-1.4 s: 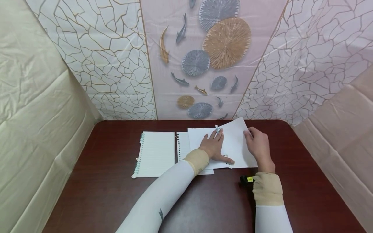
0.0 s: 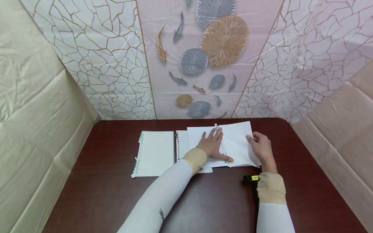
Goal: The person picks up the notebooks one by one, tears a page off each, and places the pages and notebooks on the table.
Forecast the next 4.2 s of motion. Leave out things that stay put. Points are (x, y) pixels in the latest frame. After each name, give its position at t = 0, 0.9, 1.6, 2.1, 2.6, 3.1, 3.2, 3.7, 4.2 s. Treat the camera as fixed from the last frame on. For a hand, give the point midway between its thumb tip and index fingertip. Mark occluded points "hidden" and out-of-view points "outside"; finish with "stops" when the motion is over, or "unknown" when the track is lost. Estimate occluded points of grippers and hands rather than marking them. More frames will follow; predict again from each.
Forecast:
white perforated notebook page: (240, 144) (243, 142) (244, 147) (251, 147) (258, 143) (276, 135) (278, 136) (276, 144) (273, 146)
right hand: (254, 138) (255, 132) (259, 140) (264, 140) (273, 136) (288, 127) (289, 129) (290, 135) (286, 137)

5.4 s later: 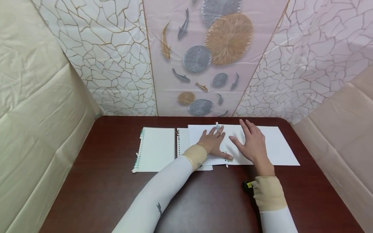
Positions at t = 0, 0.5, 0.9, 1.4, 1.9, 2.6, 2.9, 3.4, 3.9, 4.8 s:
spiral notebook with translucent cover: (223, 144) (223, 144) (223, 144) (223, 144) (223, 144) (223, 144) (223, 144) (223, 144) (223, 144) (237, 145)
left hand: (231, 144) (224, 131) (205, 128) (198, 128) (197, 131) (198, 131) (199, 131) (199, 130) (201, 127) (223, 108)
right hand: (239, 128) (235, 138) (235, 141) (235, 142) (235, 142) (236, 143) (235, 142) (236, 142) (236, 142) (238, 128)

